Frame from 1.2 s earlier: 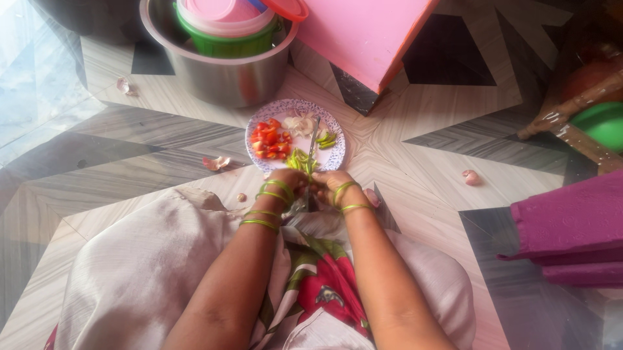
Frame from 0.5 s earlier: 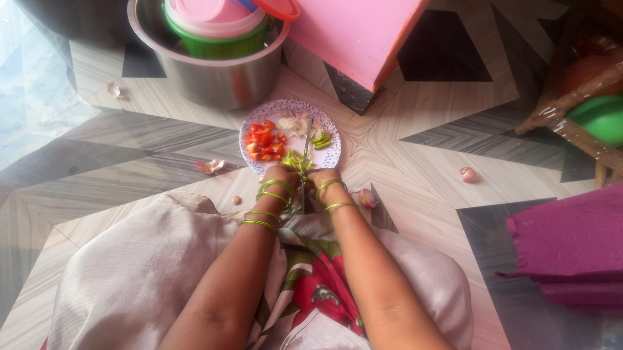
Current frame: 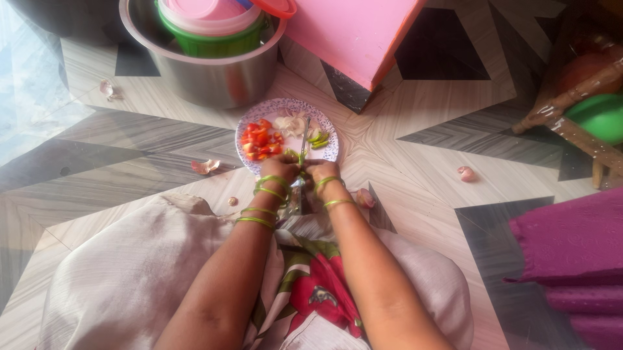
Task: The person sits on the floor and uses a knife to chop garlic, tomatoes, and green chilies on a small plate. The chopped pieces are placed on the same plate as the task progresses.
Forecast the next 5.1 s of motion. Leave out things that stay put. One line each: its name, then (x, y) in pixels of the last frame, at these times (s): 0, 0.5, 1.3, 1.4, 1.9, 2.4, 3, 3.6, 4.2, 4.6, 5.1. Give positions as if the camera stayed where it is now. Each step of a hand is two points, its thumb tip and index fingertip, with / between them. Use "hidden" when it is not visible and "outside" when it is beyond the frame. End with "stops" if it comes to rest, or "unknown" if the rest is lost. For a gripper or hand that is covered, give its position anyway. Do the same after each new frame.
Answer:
green chili: hidden hidden (320, 152) (321, 150) (309, 169) (305, 169) (309, 163) (313, 145) (308, 163) (307, 178) (305, 166)
left hand: (299, 166)/(298, 161) (296, 162)/(293, 159) (278, 150)/(277, 145) (284, 149)/(285, 143) (301, 170)/(299, 165) (303, 174)/(300, 172) (300, 162)/(301, 155) (308, 152)/(307, 147) (305, 160)/(305, 161) (299, 175)/(301, 179) (304, 168)/(301, 167)
right hand: (306, 167)/(304, 162) (306, 161)/(304, 158) (323, 158)/(324, 152) (321, 154)/(320, 148) (318, 165)/(314, 164) (312, 174)/(311, 172) (313, 158)/(309, 161) (313, 148)/(314, 146) (311, 159)/(311, 160) (313, 173)/(310, 176) (309, 165)/(309, 165)

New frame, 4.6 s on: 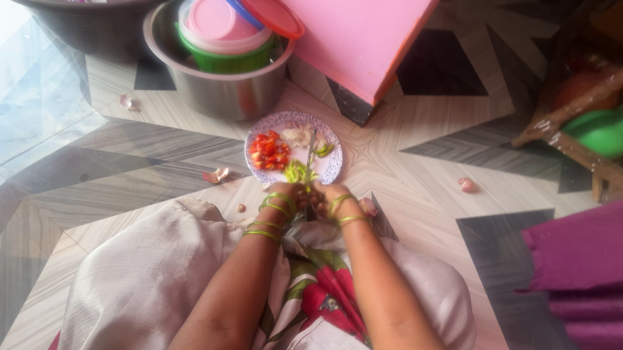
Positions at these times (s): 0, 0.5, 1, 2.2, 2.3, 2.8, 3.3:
green chili: (324, 150) (324, 150) (324, 150) (323, 170) (323, 170) (328, 163) (312, 170)
left hand: (301, 186)/(303, 190) (306, 179)/(303, 178) (299, 187)/(300, 187) (293, 174)/(282, 164) (290, 171)/(283, 165) (296, 163)/(295, 163) (306, 171)/(304, 169)
right hand: (314, 183)/(311, 187) (311, 176)/(310, 176) (313, 186)/(308, 184) (326, 178)/(324, 170) (325, 179)/(324, 171) (334, 160)/(329, 165) (312, 174)/(309, 172)

